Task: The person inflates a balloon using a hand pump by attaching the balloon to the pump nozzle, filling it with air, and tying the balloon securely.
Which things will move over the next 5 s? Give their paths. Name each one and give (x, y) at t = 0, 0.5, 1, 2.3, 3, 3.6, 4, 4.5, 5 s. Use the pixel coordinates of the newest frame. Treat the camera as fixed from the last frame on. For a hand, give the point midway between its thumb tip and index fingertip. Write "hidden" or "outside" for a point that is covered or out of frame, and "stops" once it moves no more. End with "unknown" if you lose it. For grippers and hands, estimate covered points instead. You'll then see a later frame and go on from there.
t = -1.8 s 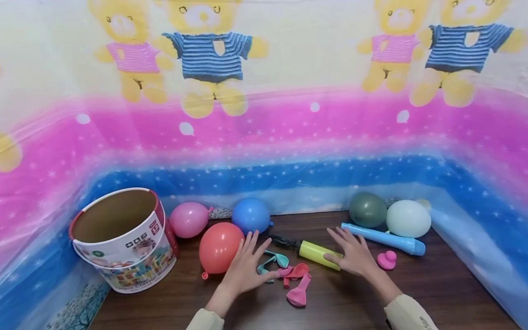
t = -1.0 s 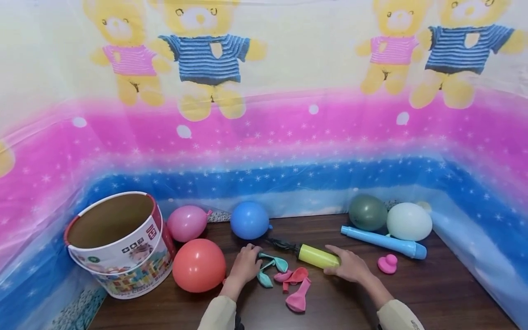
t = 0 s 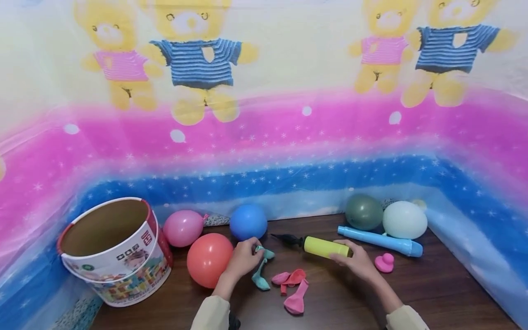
yellow hand pump with black nozzle: (320, 247) (329, 226) (322, 228) (309, 239) (296, 239) (277, 243) (271, 245) (267, 245) (264, 245)
mint green balloon: (267, 254) (265, 241) (248, 246) (245, 235) (240, 211) (225, 210) (213, 212) stops
left hand: (257, 246) (254, 231) (245, 225) (251, 230) (246, 211) (231, 202) (225, 198) (222, 199) (219, 201)
right hand: (323, 243) (336, 225) (329, 223) (312, 232) (300, 236) (280, 238) (274, 242) (269, 240) (265, 239)

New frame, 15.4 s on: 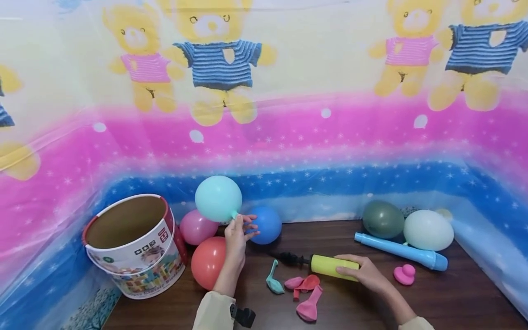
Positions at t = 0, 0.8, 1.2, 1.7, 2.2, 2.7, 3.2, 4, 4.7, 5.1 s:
yellow hand pump with black nozzle: (327, 266) (326, 281) stops
mint green balloon: (219, 199) (250, 193) (245, 208) (229, 200) (237, 198) (255, 203) (296, 235) (292, 265) (303, 270) (293, 257)
left hand: (242, 214) (273, 216) (273, 219) (253, 215) (254, 219) (264, 234) (267, 248) (261, 240) (269, 241) (269, 239)
right hand: (328, 256) (266, 219) (268, 227) (267, 256) (286, 255) (290, 216) (275, 242) (268, 231) (270, 239) (274, 244)

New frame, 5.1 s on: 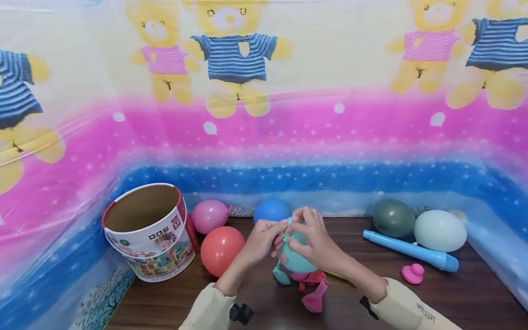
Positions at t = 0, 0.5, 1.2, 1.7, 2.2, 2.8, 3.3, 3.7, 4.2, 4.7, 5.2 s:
mint green balloon: (302, 249) (308, 247) (308, 254) (313, 257) (309, 252) (309, 236) (329, 231) (320, 245) (318, 245) (312, 260) (316, 255)
left hand: (278, 231) (280, 231) (283, 226) (291, 226) (290, 225) (302, 222) (265, 224) (308, 210) (315, 211) (315, 228) (315, 219)
right hand: (283, 235) (284, 232) (291, 228) (292, 230) (293, 225) (305, 210) (335, 201) (313, 209) (309, 201) (337, 188) (319, 204)

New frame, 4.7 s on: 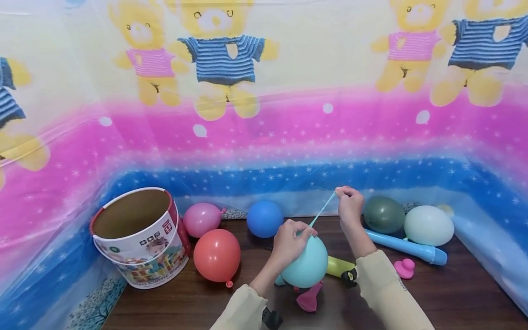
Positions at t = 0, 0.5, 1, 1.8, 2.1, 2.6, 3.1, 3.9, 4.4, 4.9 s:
yellow hand pump with black nozzle: (335, 267) (335, 267) (335, 267) (335, 267) (335, 267) (335, 267) (335, 267) (317, 260) (320, 256) (335, 239)
mint green balloon: (304, 260) (307, 248) (304, 247) (323, 219) (331, 210) (331, 213) (333, 216) (320, 223) stops
mint green balloon: (279, 281) (279, 281) (279, 281) (279, 281) (275, 274) (276, 274) (274, 275) (268, 260) (262, 260) (262, 236)
left hand: (307, 227) (307, 219) (302, 218) (278, 249) (272, 255) (272, 254) (270, 252) (263, 239) (264, 234) (261, 226)
right hand: (328, 187) (311, 204) (303, 214) (347, 207) (348, 213) (340, 220) (334, 223) (325, 253) (331, 249) (348, 235)

